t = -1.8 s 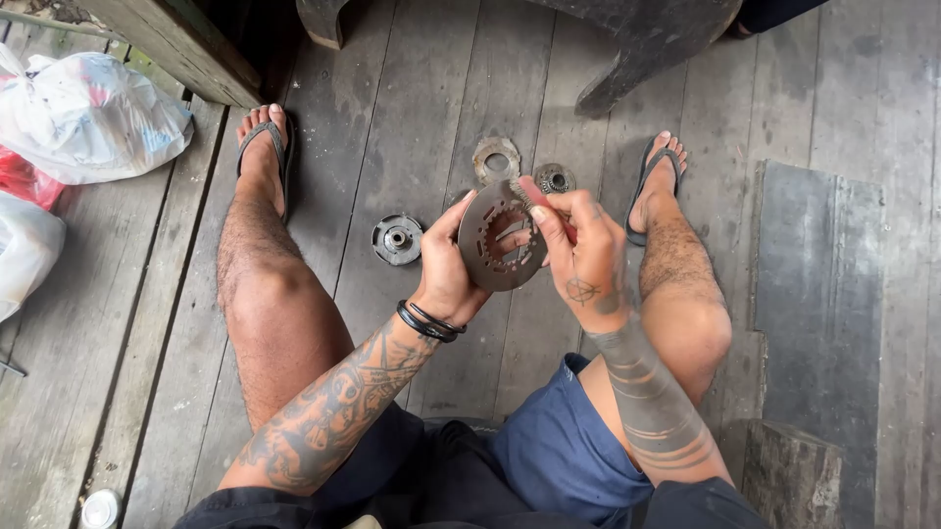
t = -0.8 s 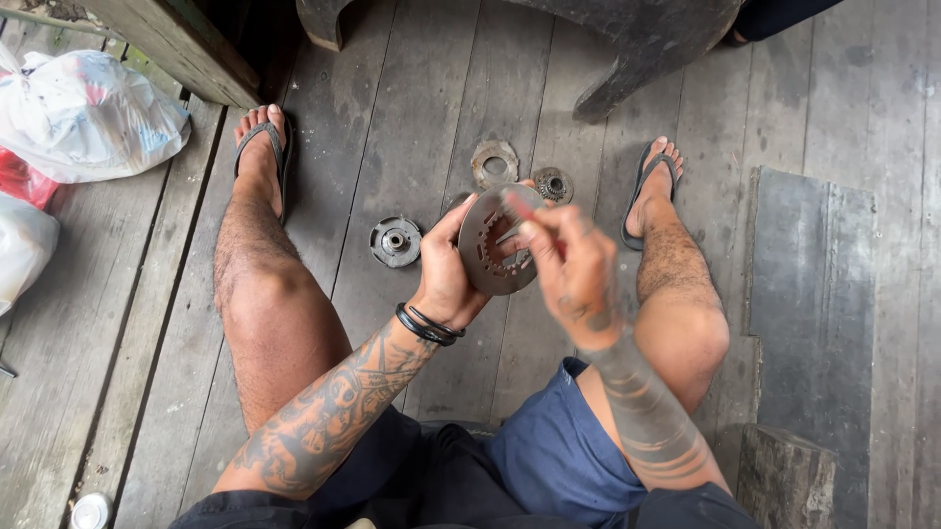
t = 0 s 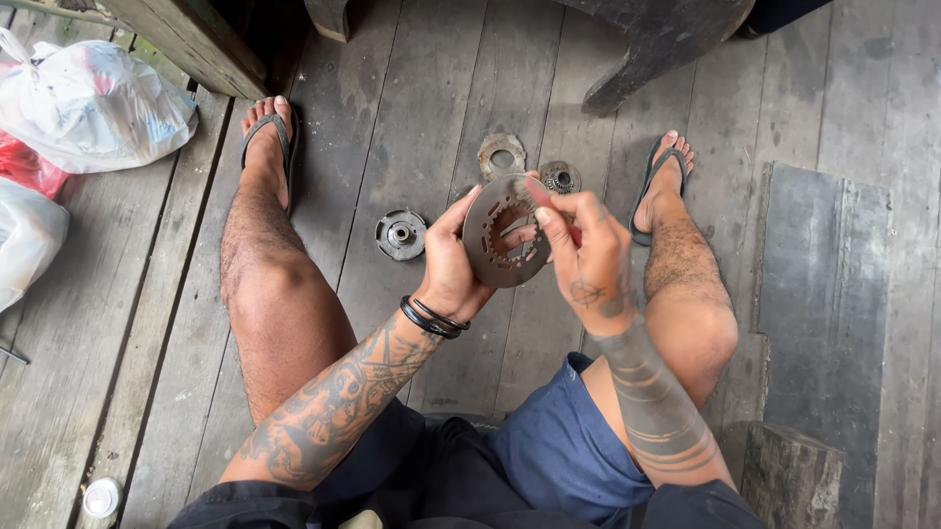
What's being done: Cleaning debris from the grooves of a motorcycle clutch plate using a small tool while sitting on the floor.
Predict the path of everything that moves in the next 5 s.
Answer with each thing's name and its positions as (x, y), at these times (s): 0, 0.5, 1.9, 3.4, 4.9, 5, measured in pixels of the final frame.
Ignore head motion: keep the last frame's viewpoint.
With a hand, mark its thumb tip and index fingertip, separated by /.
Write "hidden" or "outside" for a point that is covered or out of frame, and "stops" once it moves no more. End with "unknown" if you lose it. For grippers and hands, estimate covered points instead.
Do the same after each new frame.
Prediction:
small red-handled brush: (551, 207) (525, 224) (529, 224) (556, 205) (557, 210) (530, 227)
left hand: (471, 186)/(509, 190) (475, 176)/(505, 189) (474, 184)/(506, 195) (478, 189)/(516, 196) (487, 196)/(521, 210) (488, 201)/(506, 221)
right hand: (541, 210)/(550, 207) (518, 231)/(528, 223) (518, 230)/(527, 223) (543, 208)/(555, 200) (543, 208)/(554, 200) (518, 231)/(528, 222)

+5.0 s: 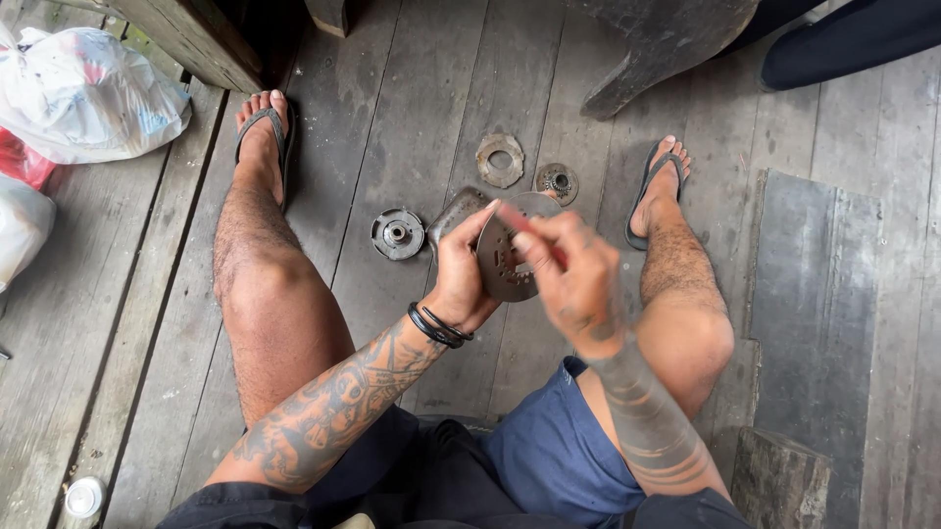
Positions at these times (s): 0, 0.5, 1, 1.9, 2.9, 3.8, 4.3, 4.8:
small red-handled brush: (529, 229) (553, 216) (527, 232) (521, 239) (536, 232) (535, 227) (531, 229) (559, 213)
left hand: (488, 202)/(506, 223) (489, 196)/(517, 214) (489, 196)/(512, 218) (490, 195)/(506, 220) (486, 196)/(512, 213) (480, 185)/(513, 197) (478, 194)/(507, 208) (482, 194)/(516, 202)
right hand: (517, 233)/(527, 225) (540, 212)/(549, 206) (516, 238)/(527, 231) (511, 244)/(519, 235) (523, 232)/(532, 228) (525, 231)/(537, 224) (518, 234)/(528, 225) (548, 213)/(551, 209)

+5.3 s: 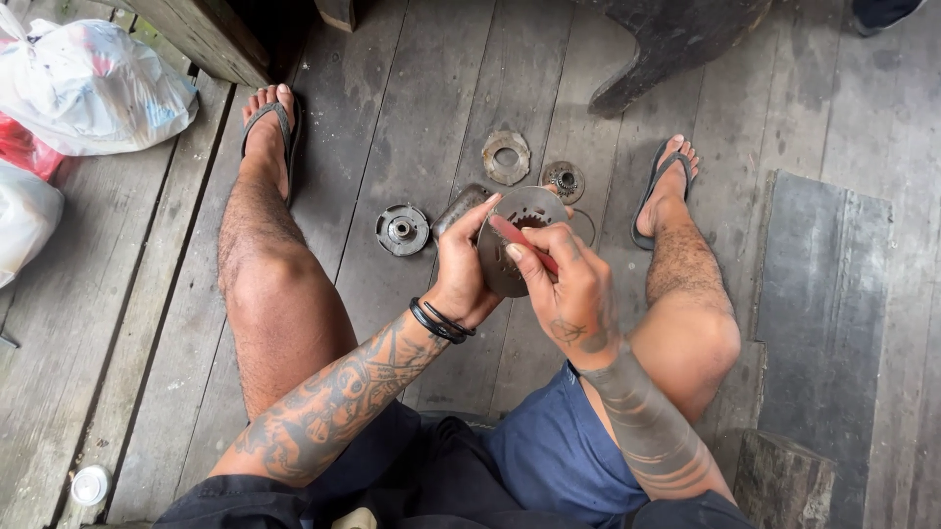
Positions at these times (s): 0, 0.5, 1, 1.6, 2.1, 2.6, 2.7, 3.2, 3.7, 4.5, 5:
small red-handled brush: (523, 242) (559, 213) (528, 240) (522, 247) (559, 212) (525, 245) (556, 215) (526, 245) (568, 210) (537, 234) (535, 233)
left hand: (489, 190)/(518, 206) (495, 197)/(524, 215) (505, 192)/(517, 222) (496, 195)/(514, 219) (493, 195)/(519, 215) (499, 184)/(519, 217) (497, 196)/(524, 217) (499, 201)/(516, 221) (502, 202)/(534, 217) (500, 201)/(520, 224) (497, 202)/(516, 225)
right hand: (511, 247)/(523, 239) (544, 212)/(553, 206) (517, 243)/(528, 234) (506, 251)/(518, 241) (544, 211)/(553, 205) (514, 247)/(524, 240) (546, 215)/(555, 207) (510, 248)/(524, 240) (561, 212)/(564, 206) (529, 234)/(539, 228) (525, 236)/(536, 227)

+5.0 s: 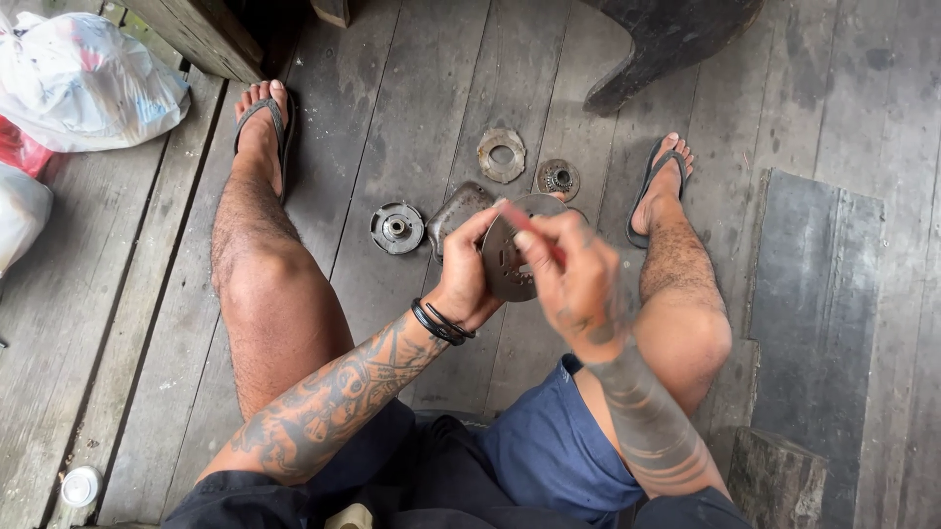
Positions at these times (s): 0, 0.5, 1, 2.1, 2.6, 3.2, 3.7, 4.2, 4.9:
dark round metal clutch plate: (522, 247) (525, 247) (523, 242) (522, 240) (516, 247) (521, 254) (538, 265) (541, 274) (553, 273)
small red-handled brush: (532, 231) (562, 213) (531, 238) (568, 212) (525, 237) (519, 249) (578, 241) (619, 250) (636, 212)
left hand: (495, 199)/(513, 222) (498, 196)/(526, 215) (495, 188)/(515, 211) (488, 194)/(527, 200) (489, 195)/(514, 215) (495, 200)/(514, 223) (524, 212)/(550, 233) (518, 219)/(558, 238) (522, 225)/(575, 231)
right hand: (522, 233)/(533, 224) (552, 210)/(559, 203) (521, 242)/(531, 235) (558, 211)/(563, 207) (515, 243)/(525, 233) (506, 252)/(516, 242) (564, 239)/(570, 232) (579, 239)/(588, 233) (589, 204)/(587, 195)

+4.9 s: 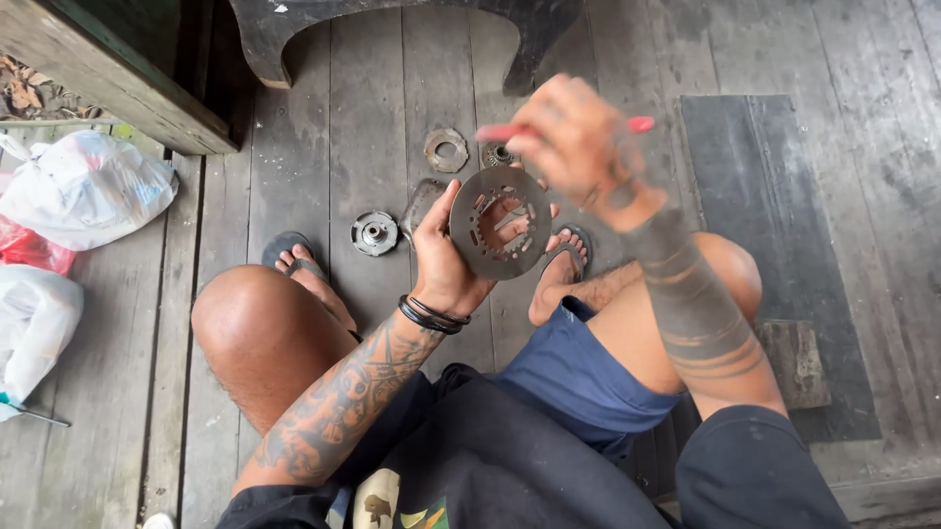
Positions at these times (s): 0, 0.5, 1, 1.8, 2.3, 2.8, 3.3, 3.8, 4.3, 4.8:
dark round metal clutch plate: (500, 222) (487, 215) (473, 209) (462, 212) (464, 212) (449, 201) (465, 207) (472, 208) (471, 210) (456, 217)
small red-handled brush: (559, 131) (551, 147) (510, 188) (496, 192) (481, 192) (468, 179) (495, 171) (500, 153) (515, 159) (488, 193)
left hand: (452, 182)/(509, 172) (428, 178)/(488, 165) (418, 176)/(459, 174) (403, 185)/(445, 179) (404, 173)/(440, 184) (392, 172)/(427, 179) (406, 177)/(449, 176) (412, 170)/(456, 178) (411, 169)/(461, 175) (398, 190)/(437, 196)
right hand: (509, 138)/(505, 130) (515, 158)/(510, 146) (470, 203)/(472, 191) (462, 209)/(461, 197) (474, 186)/(473, 185) (467, 183)/(456, 168) (493, 175)/(478, 144) (496, 157)/(478, 130) (486, 163)/(471, 140) (462, 207)/(445, 186)

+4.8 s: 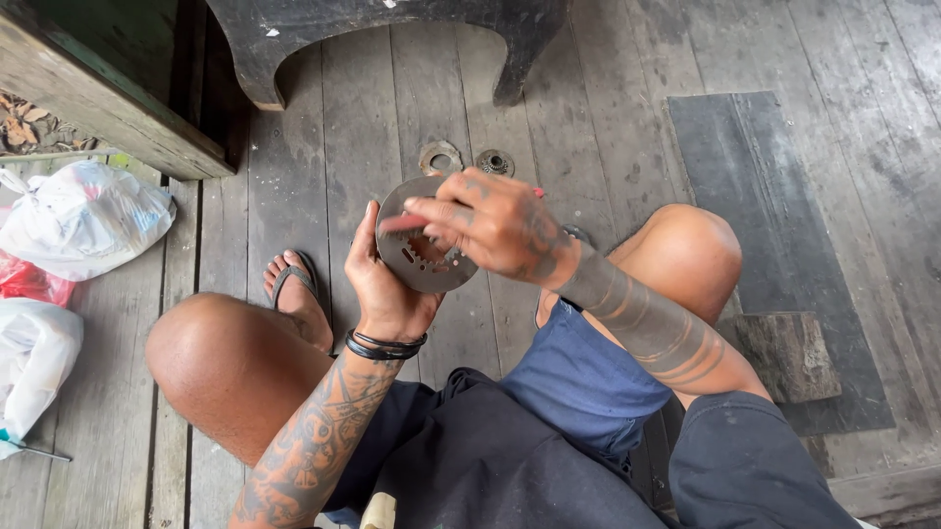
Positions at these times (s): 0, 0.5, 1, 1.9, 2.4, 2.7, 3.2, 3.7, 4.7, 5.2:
dark round metal clutch plate: (428, 235) (432, 231) (437, 228) (427, 233) (436, 229) (429, 233) (427, 231) (432, 237) (440, 240) (460, 253)
small red-handled brush: (454, 210) (445, 218) (459, 205) (452, 210) (479, 168) (449, 216) (460, 189) (476, 178) (488, 184) (479, 212)
left hand: (366, 211)/(407, 215) (369, 203)/(419, 208) (382, 201)/(421, 211) (371, 200)/(417, 213) (374, 196)/(420, 191) (367, 193)/(427, 202) (371, 201)/(415, 193) (373, 202)/(420, 189) (380, 221)/(411, 201) (414, 227)/(429, 214)
right hand: (428, 226)/(410, 206) (414, 237)/(400, 214) (426, 221)/(415, 198) (413, 227)/(396, 205) (446, 177)/(435, 155) (412, 233)/(398, 212) (426, 202)/(408, 187) (443, 187)/(429, 165) (446, 201)/(439, 179) (470, 223)/(459, 210)

